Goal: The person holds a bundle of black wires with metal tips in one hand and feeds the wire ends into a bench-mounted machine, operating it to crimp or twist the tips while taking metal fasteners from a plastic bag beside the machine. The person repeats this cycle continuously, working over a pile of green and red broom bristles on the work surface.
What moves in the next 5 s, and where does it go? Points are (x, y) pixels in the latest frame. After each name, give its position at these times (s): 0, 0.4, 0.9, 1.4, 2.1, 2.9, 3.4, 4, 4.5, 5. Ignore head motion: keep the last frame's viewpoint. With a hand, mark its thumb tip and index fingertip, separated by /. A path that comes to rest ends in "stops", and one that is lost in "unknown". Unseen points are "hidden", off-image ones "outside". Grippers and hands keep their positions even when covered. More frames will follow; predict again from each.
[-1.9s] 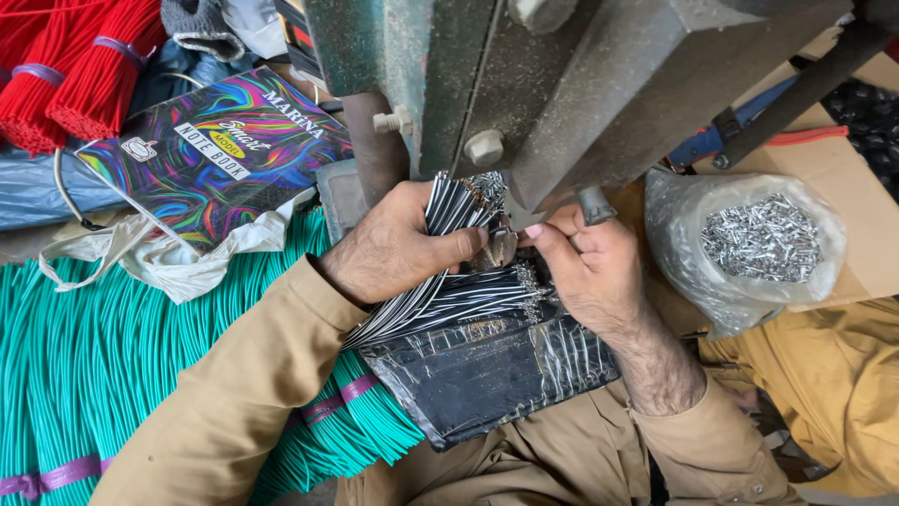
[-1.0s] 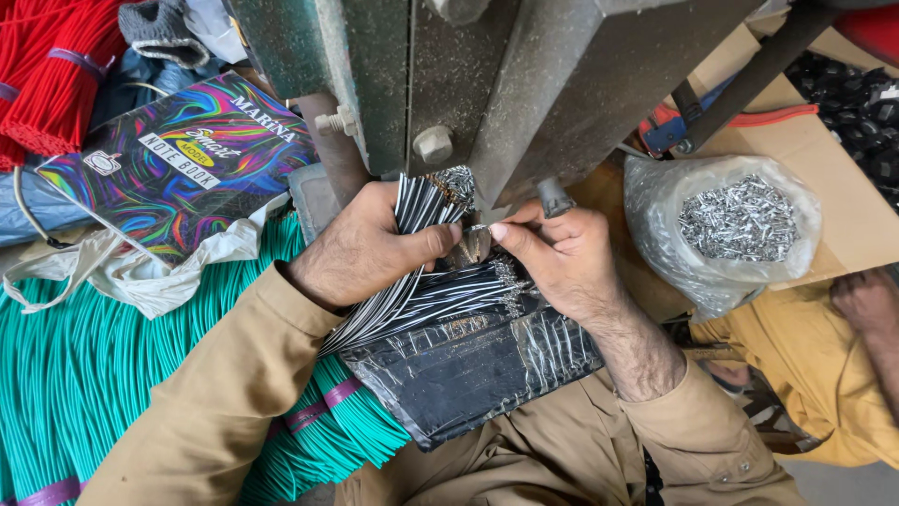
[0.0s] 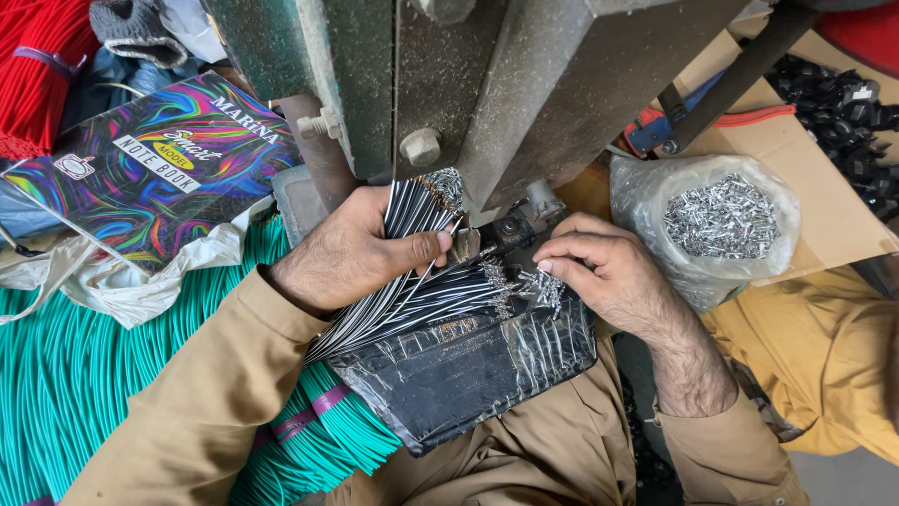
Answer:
left hand: (447, 242)/(444, 248) (447, 241)/(449, 244) (455, 244)/(453, 245) (449, 237)/(450, 234) (446, 237)/(450, 230) (453, 238)/(447, 242) stops
right hand: (545, 268)/(541, 258) (547, 271)/(539, 254) (559, 244)/(555, 234) (502, 227)/(498, 224) (495, 227)/(492, 224) (544, 267)/(539, 254) (539, 272)/(539, 256) (523, 223)/(518, 216) (494, 227)/(492, 226) (504, 249)/(499, 233)

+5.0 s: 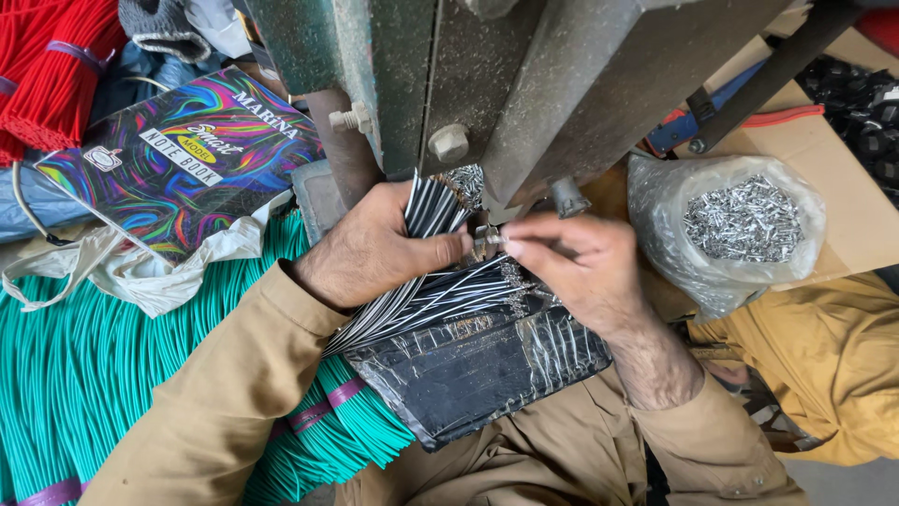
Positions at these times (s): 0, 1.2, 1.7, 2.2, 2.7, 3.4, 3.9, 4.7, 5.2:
right hand: (518, 251)/(514, 234) (509, 228)/(507, 227) (519, 249)/(511, 238) (548, 295)/(549, 283) (539, 225)/(531, 216) (507, 227)/(508, 225) (544, 282)/(539, 260) (515, 225)/(510, 222) (507, 228)/(510, 231)

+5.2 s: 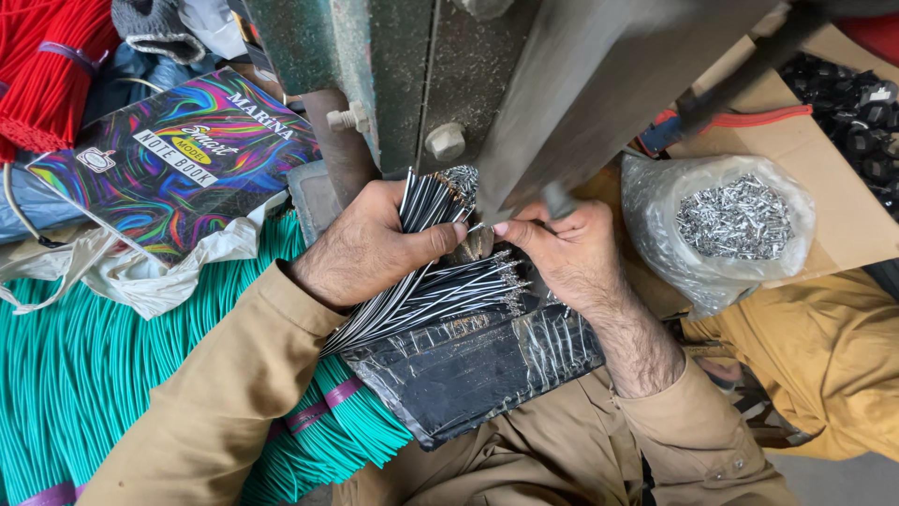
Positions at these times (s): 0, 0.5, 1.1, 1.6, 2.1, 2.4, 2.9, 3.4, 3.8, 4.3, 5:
right hand: (503, 227)/(506, 231) (526, 252)/(518, 238) (556, 257)/(550, 247) (546, 251)/(550, 245) (550, 273)/(546, 249) (549, 272)/(548, 258) (546, 231)/(541, 225) (504, 228)/(503, 231) (505, 229)/(506, 230) (538, 273)/(537, 255) (510, 225)/(506, 221)

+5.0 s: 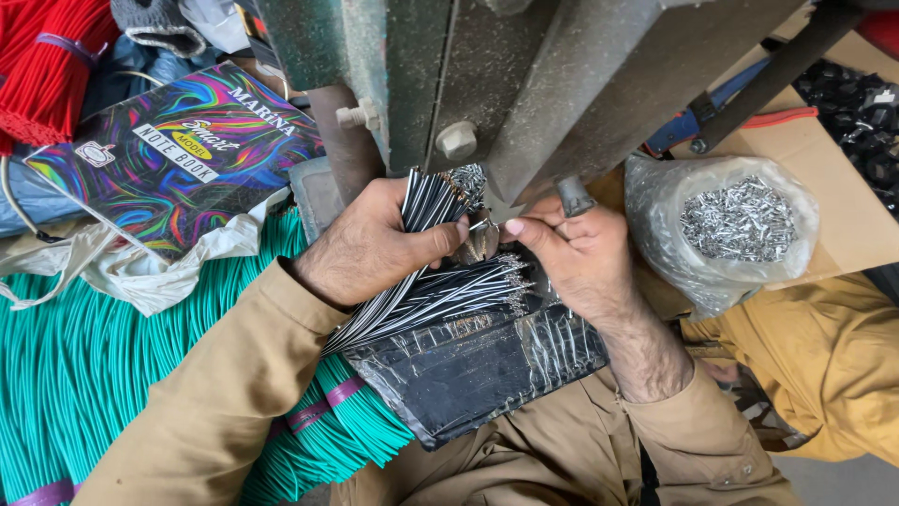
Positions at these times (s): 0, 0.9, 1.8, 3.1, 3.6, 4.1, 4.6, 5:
right hand: (514, 227)/(510, 222) (554, 268)/(547, 252) (514, 226)/(512, 222) (584, 279)/(575, 265) (567, 249)/(551, 237) (509, 225)/(505, 219) (504, 228)/(504, 225) (562, 265)/(557, 246)

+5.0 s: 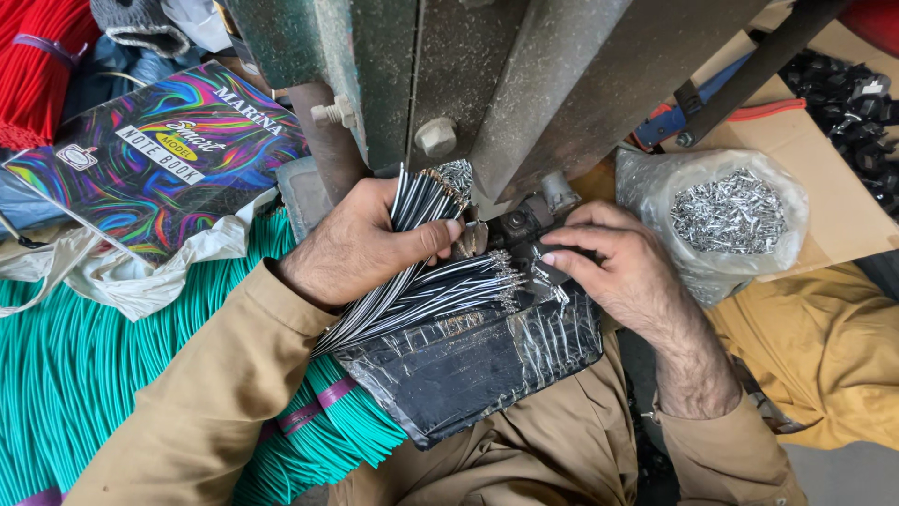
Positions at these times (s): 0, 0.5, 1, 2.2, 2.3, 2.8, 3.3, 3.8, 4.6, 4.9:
right hand: (555, 261)/(550, 241) (539, 262)/(542, 245) (545, 256)/(546, 244) (499, 222)/(496, 220) (501, 224)/(501, 225) (540, 243)/(533, 230) (538, 268)/(551, 257) (519, 221)/(512, 216) (500, 223)/(500, 223) (499, 231)/(496, 223)

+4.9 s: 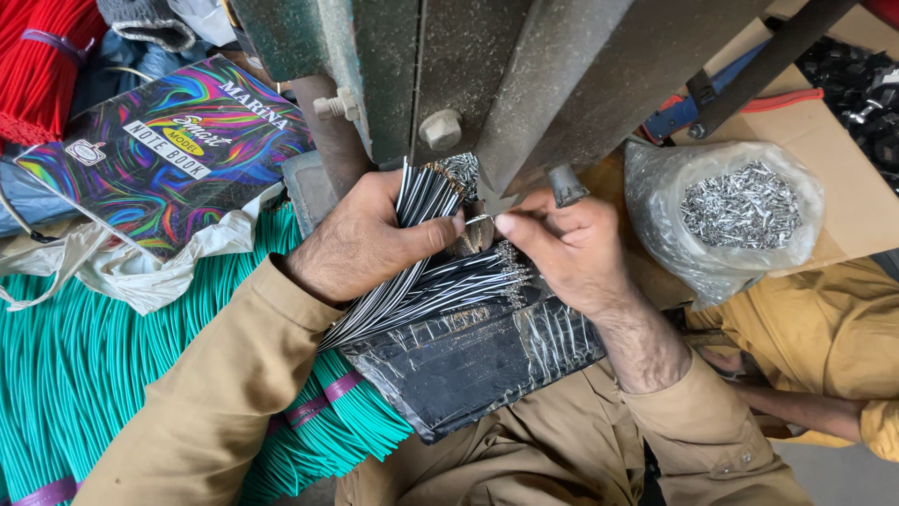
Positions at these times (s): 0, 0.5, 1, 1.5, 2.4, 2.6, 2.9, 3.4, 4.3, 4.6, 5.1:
right hand: (506, 227)/(502, 218) (560, 269)/(559, 255) (569, 263)/(573, 253) (555, 219)/(555, 213) (503, 220)/(503, 218) (512, 230)/(509, 220) (560, 262)/(555, 240) (542, 219)/(533, 213) (513, 237)/(506, 224) (549, 288)/(547, 269) (555, 213)/(549, 209)

